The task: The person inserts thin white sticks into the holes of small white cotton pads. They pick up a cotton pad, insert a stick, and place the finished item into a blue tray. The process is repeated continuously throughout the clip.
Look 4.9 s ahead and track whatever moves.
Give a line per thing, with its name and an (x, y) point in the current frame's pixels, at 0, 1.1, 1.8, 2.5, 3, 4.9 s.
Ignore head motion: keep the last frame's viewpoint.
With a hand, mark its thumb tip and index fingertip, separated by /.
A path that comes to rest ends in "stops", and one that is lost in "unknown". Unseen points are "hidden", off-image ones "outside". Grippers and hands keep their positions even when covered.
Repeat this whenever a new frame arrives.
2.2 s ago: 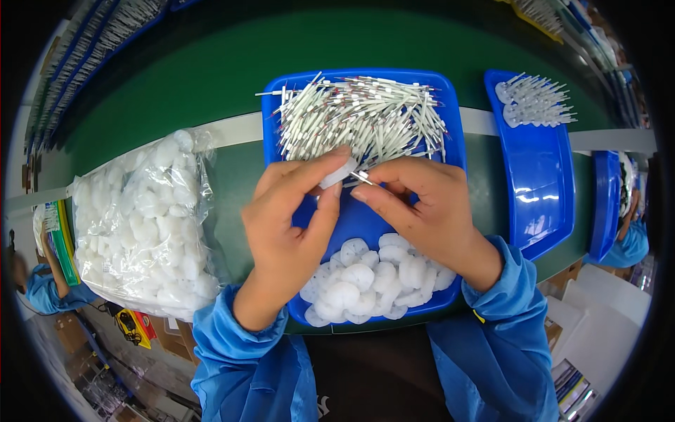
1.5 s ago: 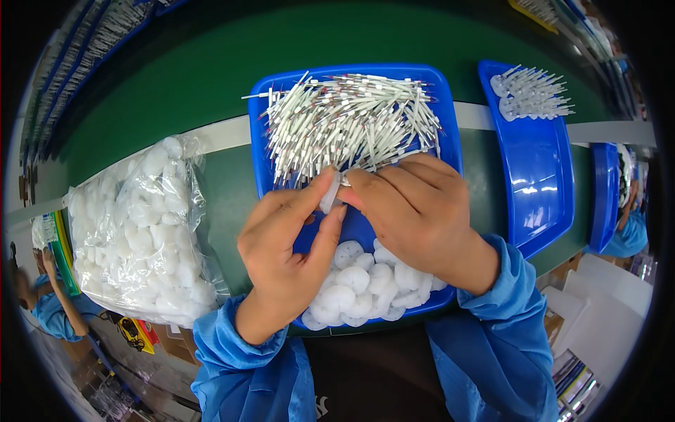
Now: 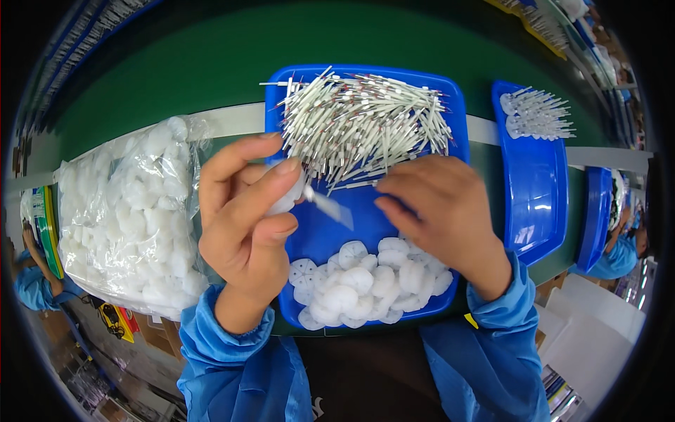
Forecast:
white round perforated pad: (285, 188) (332, 178) (344, 186) (358, 202) (367, 210) (330, 174)
thin white stick: (329, 207) (366, 208) hidden hidden hidden (343, 224)
thin white stick: hidden (377, 191) (365, 176) hidden hidden (361, 216)
left hand: (292, 229)/(292, 166) (331, 193)/(330, 154) (331, 206)/(340, 170) (355, 218)/(366, 178) (359, 220)/(371, 184) (324, 191)/(324, 150)
right hand: (395, 202)/(388, 189) (375, 203)/(378, 185) (364, 188)/(376, 178) (370, 214)/(371, 169) (375, 214)/(377, 177) (382, 201)/(376, 185)

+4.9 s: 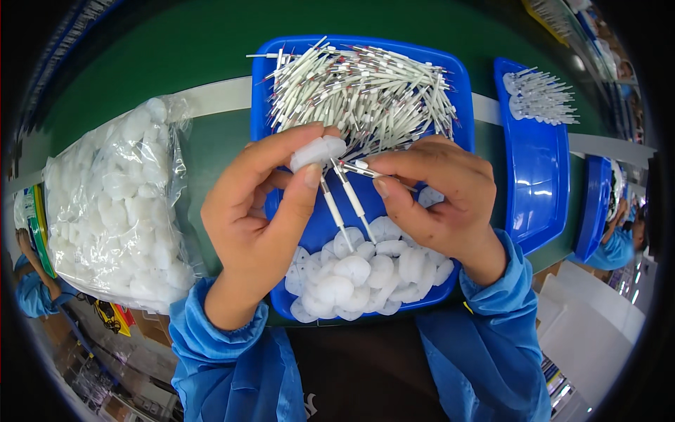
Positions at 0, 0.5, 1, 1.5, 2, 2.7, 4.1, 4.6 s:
white round perforated pad: (317, 153) (322, 162) (334, 170) (332, 165) (348, 184) (362, 192) (311, 166) (319, 162)
thin white stick: (333, 209) (341, 205) (352, 210) (358, 190) hidden hidden (315, 226) (320, 220)
thin white stick: (353, 199) (357, 193) (363, 189) hidden hidden hidden (332, 213) (335, 211)
thin white stick: (371, 172) (370, 169) (358, 163) (355, 156) hidden hidden (344, 204) (352, 204)
left hand: (311, 172)/(311, 125) (319, 174)/(325, 137) (322, 182)/(333, 147) (340, 196)/(330, 149) (343, 203)/(347, 162) (353, 208)/(358, 175) (303, 173)/(315, 133) (312, 175)/(319, 136)
right hand: (377, 183)/(371, 164) (357, 178)/(366, 166) (354, 176)/(367, 169) (357, 176)/(368, 160) (368, 193)/(365, 155) (367, 205)/(365, 163) (403, 175)/(397, 153) (372, 182)/(376, 161)

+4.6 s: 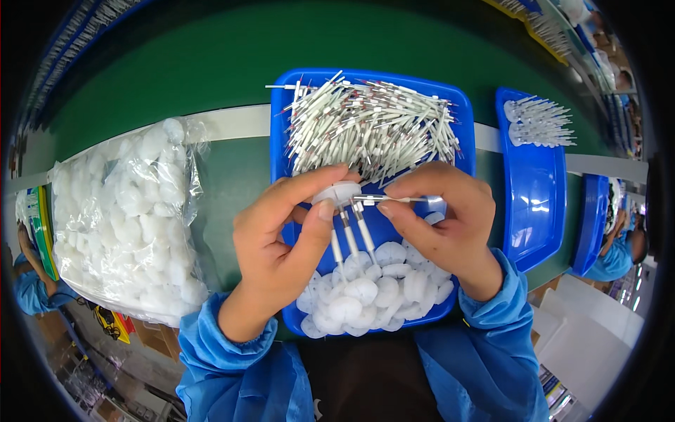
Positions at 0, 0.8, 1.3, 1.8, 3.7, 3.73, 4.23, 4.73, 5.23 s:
white round perforated pad: (336, 194) (356, 198) (350, 200) (365, 214) (357, 214) (351, 216) (349, 203) (341, 195) (351, 196)
thin white stick: (365, 232) (379, 226) hidden hidden hidden hidden hidden hidden hidden
thin white stick: (392, 198) (377, 201) (368, 195) hidden hidden hidden (380, 231) (368, 221) hidden
thin white stick: hidden hidden hidden hidden (425, 183) (425, 183) (424, 205) (385, 210) (385, 205)
left hand: (329, 205)/(337, 170) (342, 214)/(355, 180) (353, 222)/(352, 184) (363, 233)/(369, 199) (357, 240)/(376, 199) (355, 238)/(373, 198) (324, 229)/(359, 183) (328, 216)/(338, 177) (337, 214)/(354, 178)
right hand: (382, 211)/(388, 194) (371, 216)/(383, 205) (369, 209)/(379, 198) (383, 231)/(382, 189) (431, 217)/(435, 199) (439, 212)/(441, 199) (420, 211)/(415, 194) (387, 221)/(384, 202) (375, 215)/(383, 200)

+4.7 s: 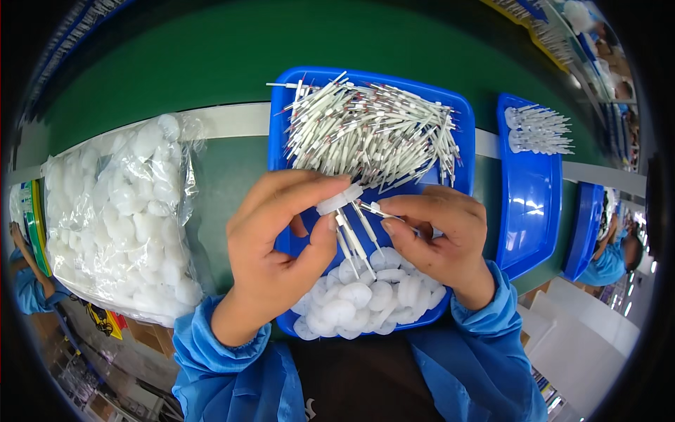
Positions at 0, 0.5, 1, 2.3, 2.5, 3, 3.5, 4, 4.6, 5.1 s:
white round perforated pad: (340, 198) (355, 197) (359, 200) (373, 238) (371, 239) (378, 242) (380, 240) (368, 231) (365, 233) (497, 189)
thin white stick: (384, 214) (383, 210) (372, 202) hidden hidden hidden hidden hidden hidden hidden
left hand: (326, 219)/(338, 181) (334, 217)/(353, 182) (338, 229)/(348, 192) (370, 258)/(372, 214) (370, 256)/(370, 213) (372, 258)/(379, 215) (368, 254)/(385, 215) (340, 241)/(362, 221) (345, 239)/(353, 230) (308, 246)/(318, 236)
right hand: (385, 224)/(383, 206) (373, 218)/(381, 204) (376, 215)/(387, 197) (387, 244)/(389, 212) (382, 250)/(387, 213) (388, 232)/(395, 212) (388, 241)/(390, 214) (394, 240)/(393, 227) (390, 234)/(391, 223) (504, 200)/(510, 195)

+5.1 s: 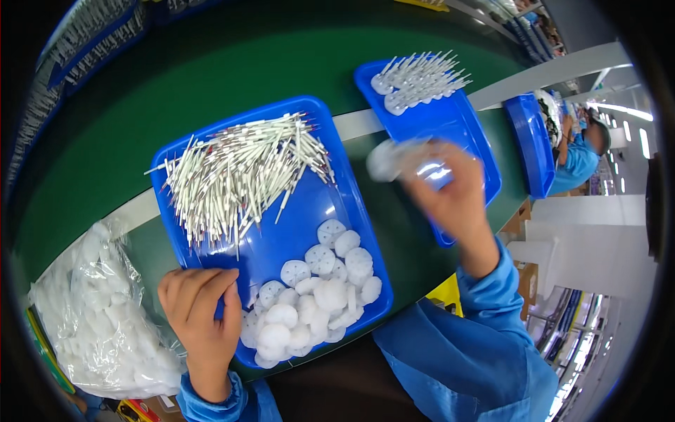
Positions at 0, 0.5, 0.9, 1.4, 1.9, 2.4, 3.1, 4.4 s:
white round perforated pad: (384, 161) (459, 107) (457, 107) stops
white round perforated pad: hidden hidden hidden (299, 271) (260, 214) (238, 222) (228, 220) (232, 214)
thin white stick: hidden hidden hidden (329, 221) (285, 225) (283, 225) (272, 228) (274, 218)
left hand: (232, 287)/(232, 275) (242, 287)/(246, 279) (252, 271)/(256, 263) (286, 278)/(287, 264) (251, 238)/(239, 224) (245, 235)/(223, 207) (233, 228)/(225, 206) (232, 224)/(221, 193)
right hand: (403, 168)/(405, 159) (454, 121)/(459, 122) (378, 186)/(373, 180) (332, 227)/(326, 220) (299, 228)/(295, 217) (290, 231)/(277, 217) (285, 237)/(271, 221) (283, 232)/(276, 216)

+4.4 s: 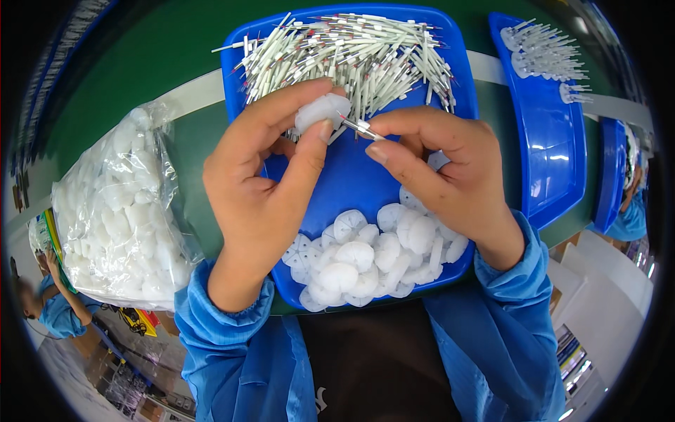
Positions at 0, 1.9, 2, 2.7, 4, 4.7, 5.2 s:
white round perforated pad: (322, 114) (350, 135) (351, 137) (369, 149) (302, 120) (300, 117) (311, 122)
thin white stick: (371, 134) (391, 142) (391, 142) hidden (339, 163) (342, 154) (349, 154)
thin white stick: hidden hidden hidden hidden (406, 115) (366, 137) (362, 133)
left hand: (318, 127)/(314, 84) (356, 165)/(333, 104) (358, 166)/(334, 104) (359, 167)/(371, 120) (306, 131)/(302, 87) (304, 134)/(302, 86) (302, 138)/(308, 94)
right hand: (379, 154)/(375, 133) (384, 157)/(383, 125) (386, 155)/(383, 118) (383, 145)/(385, 115) (398, 139)/(416, 126) (371, 153)/(359, 124) (361, 154)/(361, 131)

